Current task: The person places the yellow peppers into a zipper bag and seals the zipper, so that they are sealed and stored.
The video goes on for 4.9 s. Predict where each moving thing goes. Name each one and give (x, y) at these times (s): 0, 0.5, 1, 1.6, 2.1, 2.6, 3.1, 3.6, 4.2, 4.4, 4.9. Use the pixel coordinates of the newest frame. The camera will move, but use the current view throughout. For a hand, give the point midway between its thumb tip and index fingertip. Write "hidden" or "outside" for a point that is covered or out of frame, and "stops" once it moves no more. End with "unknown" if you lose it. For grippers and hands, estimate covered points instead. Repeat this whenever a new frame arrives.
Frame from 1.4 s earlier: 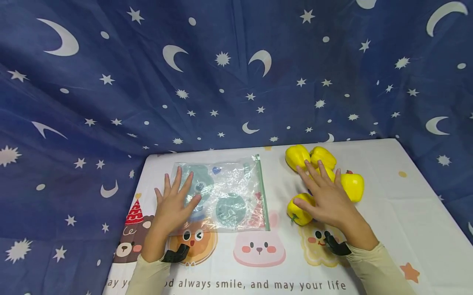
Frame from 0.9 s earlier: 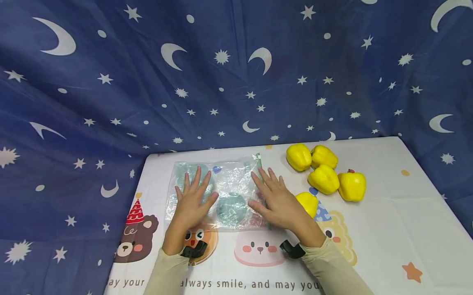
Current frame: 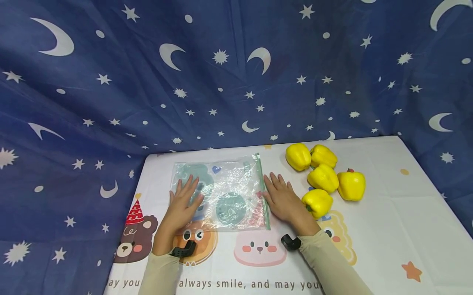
left hand: (200, 187) (194, 186) (194, 194) (207, 199) unknown
right hand: (262, 184) (262, 186) (259, 188) (260, 189) (260, 189) (261, 188) (259, 188) (258, 188) (282, 187) (298, 191) (318, 202)

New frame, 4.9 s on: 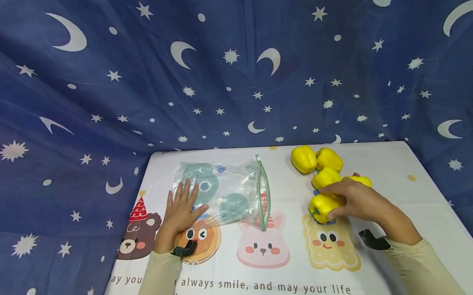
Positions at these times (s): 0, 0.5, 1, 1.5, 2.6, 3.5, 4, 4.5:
yellow bell pepper: (325, 207) (325, 207) (323, 208) (315, 204) (292, 189) (275, 189) (274, 191) (269, 193)
right hand: (323, 205) (322, 207) (316, 208) (309, 202) (288, 180) (276, 184) (275, 188) (273, 188)

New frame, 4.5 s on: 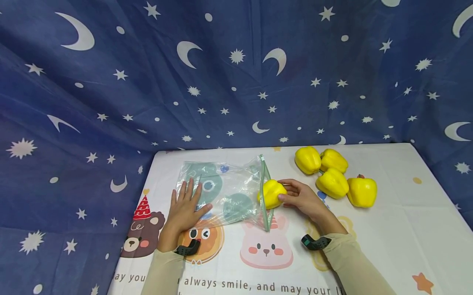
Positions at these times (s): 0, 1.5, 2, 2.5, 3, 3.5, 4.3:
yellow bell pepper: (273, 193) (261, 193) (257, 194) (250, 196) (245, 197) stops
right hand: (277, 189) (270, 189) (265, 190) (260, 192) (256, 194) (251, 193) (255, 191)

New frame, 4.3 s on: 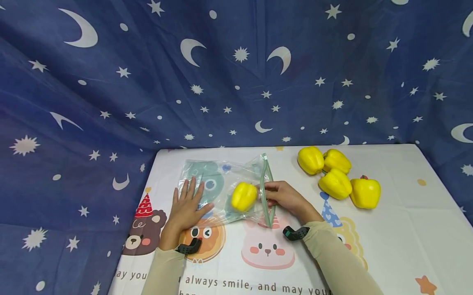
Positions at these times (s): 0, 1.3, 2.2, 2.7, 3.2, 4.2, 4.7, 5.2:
yellow bell pepper: (366, 193) (366, 193) (366, 193) (366, 194) (366, 194) (370, 184) (346, 180) (328, 179)
right hand: (257, 190) (309, 177) (351, 173) (361, 179) (363, 183) (368, 173) (346, 168) (327, 167)

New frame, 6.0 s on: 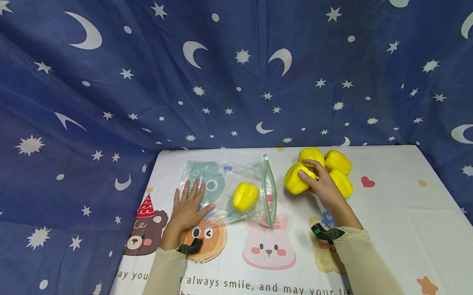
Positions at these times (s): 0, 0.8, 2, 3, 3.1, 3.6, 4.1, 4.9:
yellow bell pepper: (299, 178) (280, 183) (273, 183) (259, 180) (259, 180) (257, 179) (254, 178) (247, 176)
right hand: (299, 166) (282, 172) (282, 175) (271, 182) (271, 182) (269, 182) (264, 180) (263, 180)

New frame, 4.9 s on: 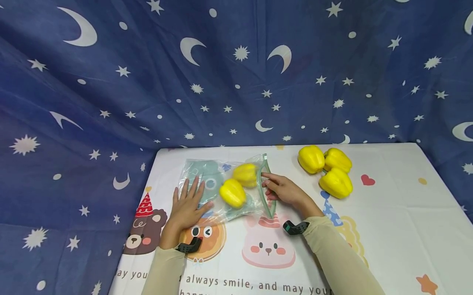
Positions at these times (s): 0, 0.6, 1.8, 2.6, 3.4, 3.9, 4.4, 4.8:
yellow bell pepper: (336, 183) (336, 183) (336, 183) (333, 181) (334, 181) (334, 182) (331, 183) (319, 186)
right hand: (263, 178) (274, 181) (335, 171) (329, 175) (330, 175) (331, 175) (331, 175) (322, 176)

